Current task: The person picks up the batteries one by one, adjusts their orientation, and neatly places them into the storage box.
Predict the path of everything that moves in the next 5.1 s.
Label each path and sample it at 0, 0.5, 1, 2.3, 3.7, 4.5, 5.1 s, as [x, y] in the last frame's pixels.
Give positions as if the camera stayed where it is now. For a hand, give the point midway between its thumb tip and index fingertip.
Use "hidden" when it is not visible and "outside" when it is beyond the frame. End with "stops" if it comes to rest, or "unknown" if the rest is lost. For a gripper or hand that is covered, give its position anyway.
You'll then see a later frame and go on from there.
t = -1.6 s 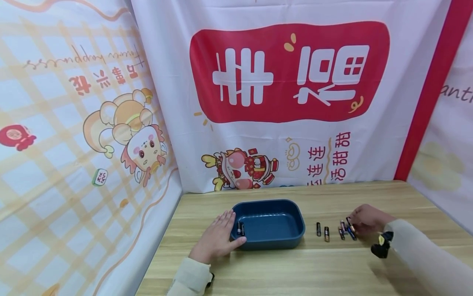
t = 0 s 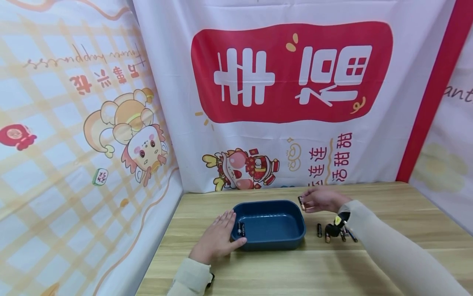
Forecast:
black and copper battery: [302, 203] [287, 205] [278, 207] [257, 222] [247, 230] stops
right hand: [297, 199] [282, 200] [273, 203] [251, 218] [243, 224] [243, 225] [254, 213]

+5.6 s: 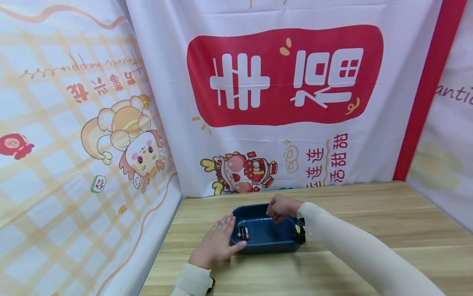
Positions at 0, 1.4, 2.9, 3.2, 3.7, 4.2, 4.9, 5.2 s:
right hand: [263, 212] [299, 207] [334, 219] [342, 222] [346, 225] [346, 229] stops

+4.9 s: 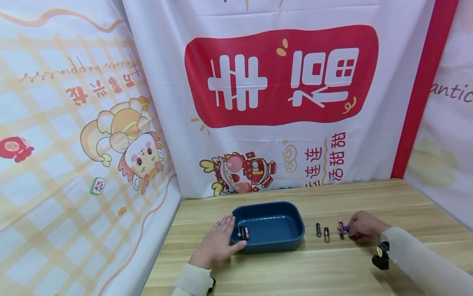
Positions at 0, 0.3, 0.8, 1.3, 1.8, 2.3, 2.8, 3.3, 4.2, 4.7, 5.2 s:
blue and black battery: [348, 230] [349, 230] [350, 227] [350, 221] [336, 213] [320, 210] [306, 205] [294, 206] [274, 213] [266, 220] [258, 224]
right hand: [344, 231] [346, 230] [348, 228] [347, 221] [331, 214] [314, 210] [301, 205] [288, 206] [269, 214] [262, 221] [253, 223]

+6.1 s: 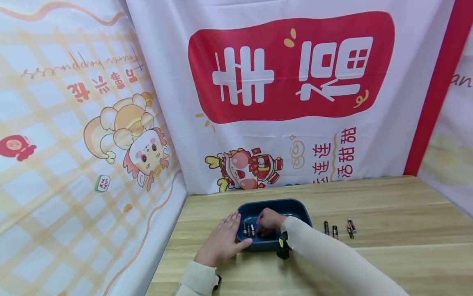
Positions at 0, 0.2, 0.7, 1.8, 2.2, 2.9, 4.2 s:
right hand: [253, 226] [252, 227] [253, 226] [264, 222] [274, 213] [298, 207] [345, 213]

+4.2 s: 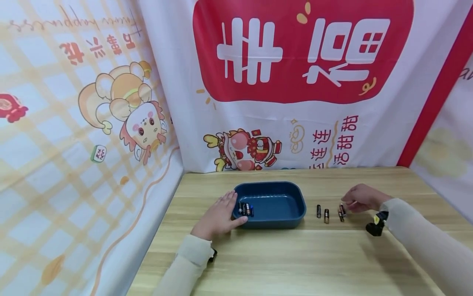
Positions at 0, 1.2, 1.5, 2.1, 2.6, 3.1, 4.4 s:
red and black battery: [343, 210] [340, 210] [341, 209] [336, 201] [322, 193] [303, 189] [274, 197]
right hand: [339, 200] [336, 209] [337, 207] [330, 201] [317, 191] [298, 186] [270, 196]

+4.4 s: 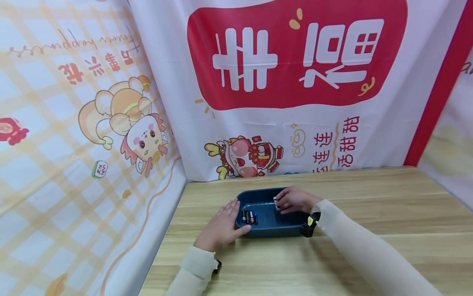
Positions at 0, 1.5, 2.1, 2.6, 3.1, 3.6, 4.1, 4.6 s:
red and black battery: [276, 203] [261, 215] stops
right hand: [272, 201] [257, 213] [255, 214] [255, 214] [260, 213] [271, 202] [285, 198] [302, 197]

